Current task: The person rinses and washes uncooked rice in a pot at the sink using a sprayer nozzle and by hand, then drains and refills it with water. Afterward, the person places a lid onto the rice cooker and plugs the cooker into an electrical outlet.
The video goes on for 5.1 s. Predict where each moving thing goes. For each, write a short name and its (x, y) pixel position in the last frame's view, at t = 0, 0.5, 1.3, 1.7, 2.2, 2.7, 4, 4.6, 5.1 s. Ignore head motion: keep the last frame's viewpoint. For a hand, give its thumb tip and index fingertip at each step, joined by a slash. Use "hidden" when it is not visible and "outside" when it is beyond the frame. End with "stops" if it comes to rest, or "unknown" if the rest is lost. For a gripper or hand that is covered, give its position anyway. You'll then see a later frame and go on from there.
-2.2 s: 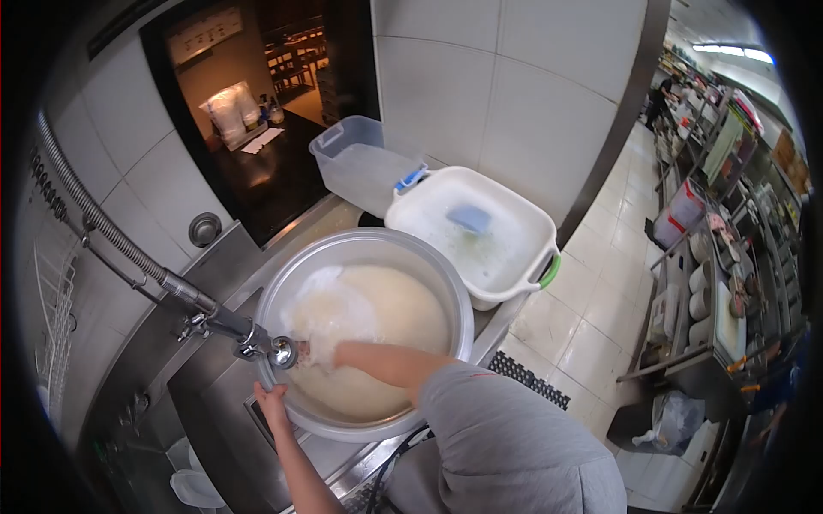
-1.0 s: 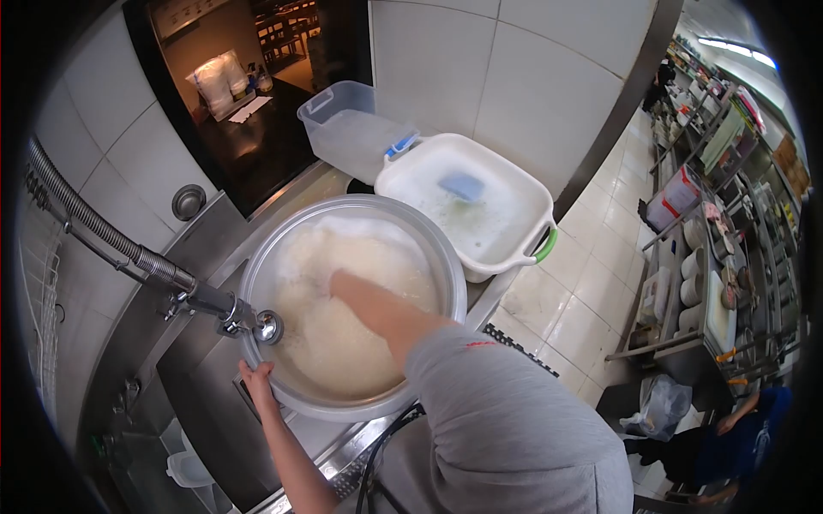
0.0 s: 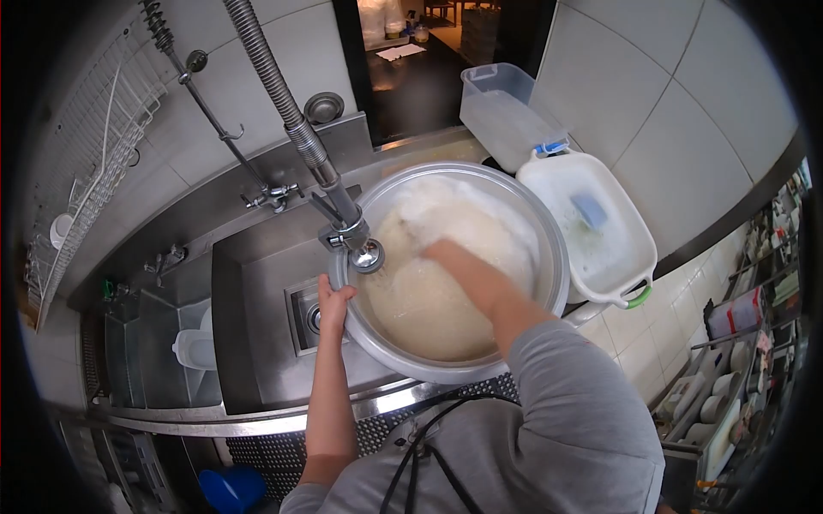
right hand: (414, 254)/(415, 238) (463, 327)/(461, 320) (449, 276)/(443, 247) (414, 346)/(396, 326) (452, 243)/(450, 210) (423, 339)/(404, 320) (425, 259)/(428, 249) (433, 353)/(423, 334) (439, 249)/(430, 227)

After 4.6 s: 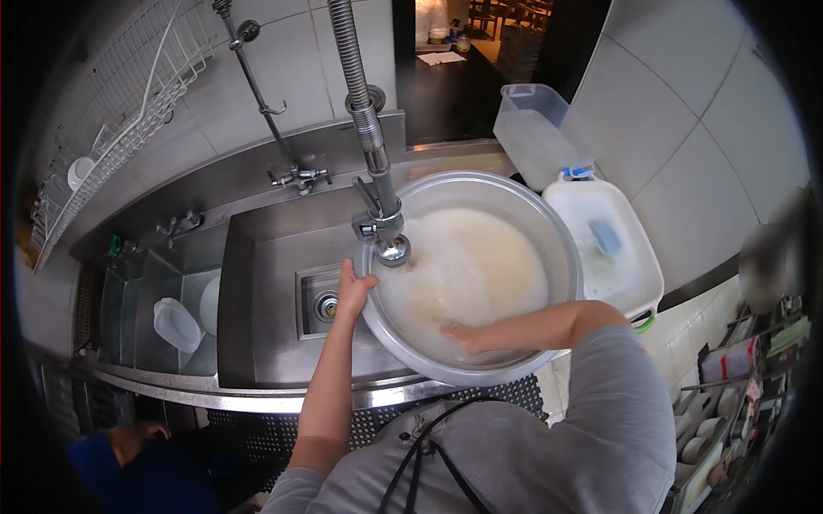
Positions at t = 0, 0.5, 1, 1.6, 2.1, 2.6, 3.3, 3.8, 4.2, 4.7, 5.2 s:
sprayer nozzle on flexible metal hose: (383, 198) (383, 198) (383, 198) (383, 198) (383, 198) (370, 141) (242, 244) (195, 281) (229, 253) (227, 280) (227, 280)
uncooked white rice: (465, 279) (459, 283) (463, 281) (461, 280) (465, 285) (465, 272) (455, 300) (462, 288) (455, 300) (466, 284) (471, 288)
left hand: (375, 280)/(365, 265) (374, 280)/(365, 267) (375, 280)/(365, 267) (375, 281)/(367, 265) (399, 201)/(349, 148) (376, 106)/(364, 99) (234, 217)/(228, 209) (182, 248)/(177, 245) (215, 223)/(167, 211) (373, 284)/(352, 268) (370, 291)/(363, 275)
right hand: (441, 353)/(434, 334) (458, 254)/(452, 232) (465, 349)/(454, 339) (460, 244)/(458, 231) (471, 226)/(484, 219) (412, 314)/(412, 292) (445, 218)/(451, 219) (415, 256)/(417, 247) (457, 189)/(447, 186) (572, 309)/(578, 300) (589, 285)/(601, 273)

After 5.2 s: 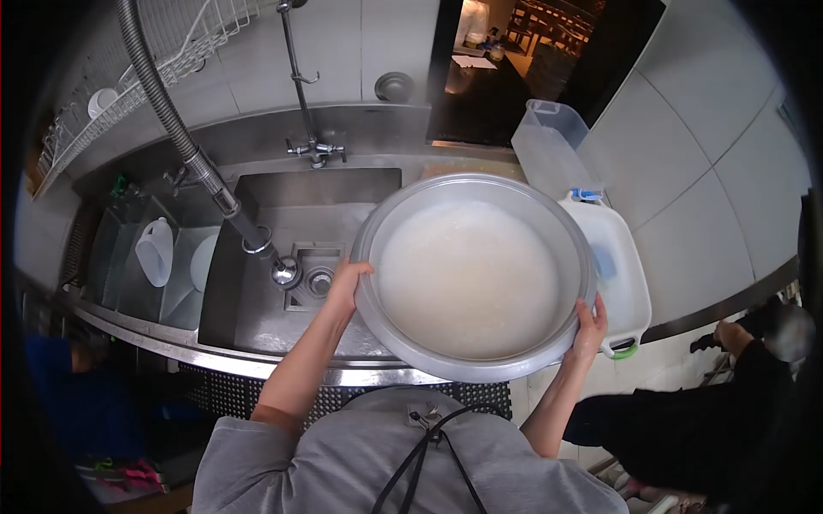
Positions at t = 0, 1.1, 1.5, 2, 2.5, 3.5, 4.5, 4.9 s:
large metal rice pot: (473, 276) (491, 283) (492, 285) (488, 282) (493, 276) (485, 273) (455, 273) (447, 267)
uncooked white rice: (469, 283) (466, 294) (464, 296) (455, 299) (465, 289) (448, 287) (453, 277) (450, 274)
left hand: (369, 269)/(364, 253) (379, 328)/(376, 316) (378, 328)/(375, 319) (377, 327)/(374, 317) (376, 326)/(376, 316) (374, 325)/(379, 318) (364, 267)/(365, 255) (294, 282)/(248, 277)
right hand: (582, 300)/(594, 291) (609, 251)/(613, 233) (607, 251)/(612, 230) (602, 243)/(607, 224) unknown

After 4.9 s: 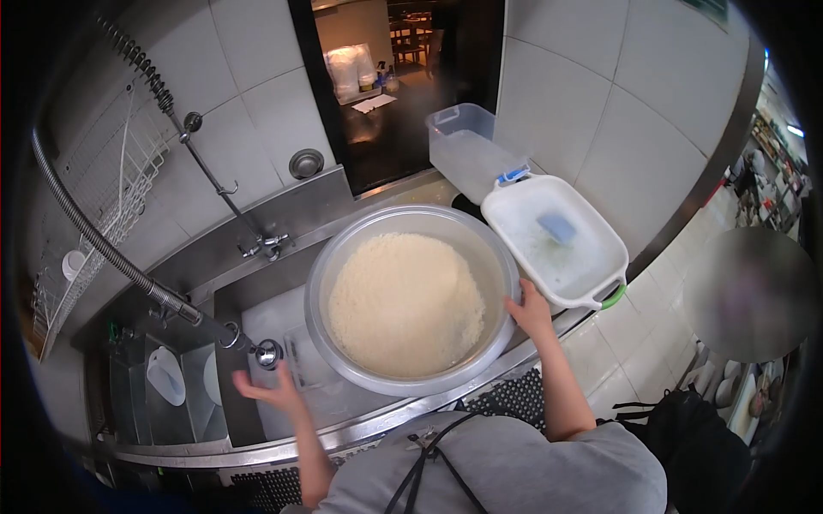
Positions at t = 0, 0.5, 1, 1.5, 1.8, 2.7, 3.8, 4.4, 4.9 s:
sprayer nozzle on flexible metal hose: (219, 332) (223, 288) (289, 300) (281, 288) stops
left hand: (277, 363)/(240, 371) (249, 273)/(237, 268) (315, 291)/(302, 283) (313, 330)/(307, 326) (317, 320)/(312, 324) (318, 319)/(315, 317) (319, 320)/(319, 319) (326, 329)/(316, 318) (326, 329)/(317, 318)
right hand: (508, 306)/(521, 288) (474, 307)/(482, 287) (474, 310)/(482, 291) (378, 259)/(373, 249) (361, 291)/(360, 280) (360, 243)/(360, 240) (396, 361)/(395, 356) (423, 247)/(427, 250) (363, 319)/(363, 333)

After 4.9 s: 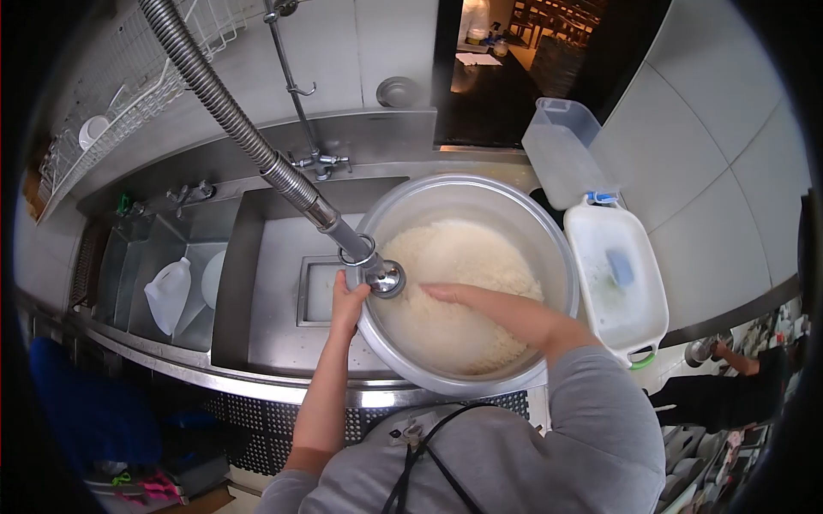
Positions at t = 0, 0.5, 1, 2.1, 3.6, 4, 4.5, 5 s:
right hand: (409, 288)/(400, 299) (498, 251)/(503, 251) (412, 250)/(416, 247) (457, 250)/(454, 233) (455, 345)/(437, 325) (433, 259)/(431, 230) (451, 355)/(435, 338) (448, 257)/(454, 229)

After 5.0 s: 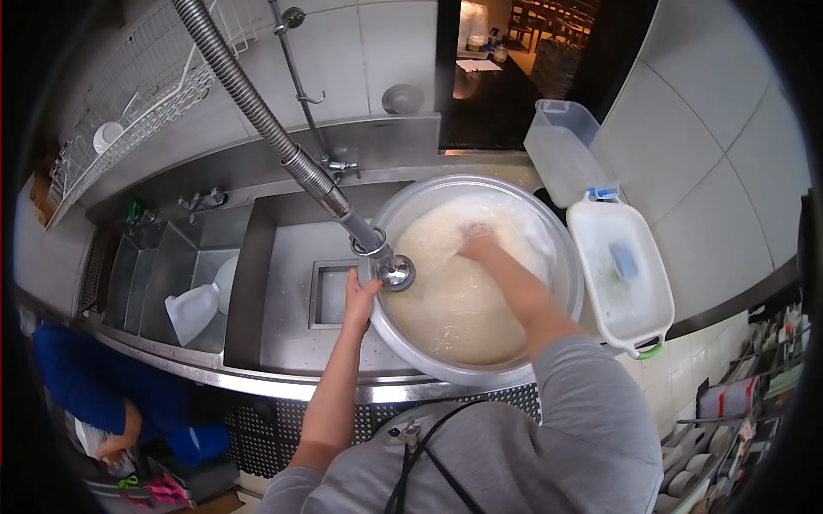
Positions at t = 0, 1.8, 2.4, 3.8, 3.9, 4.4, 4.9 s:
right hand: (456, 256)/(460, 229) (415, 263)/(414, 241) (475, 347)/(461, 329) (419, 268)/(412, 245) (442, 251)/(441, 223) (463, 343)/(462, 336) (450, 259)/(451, 229)

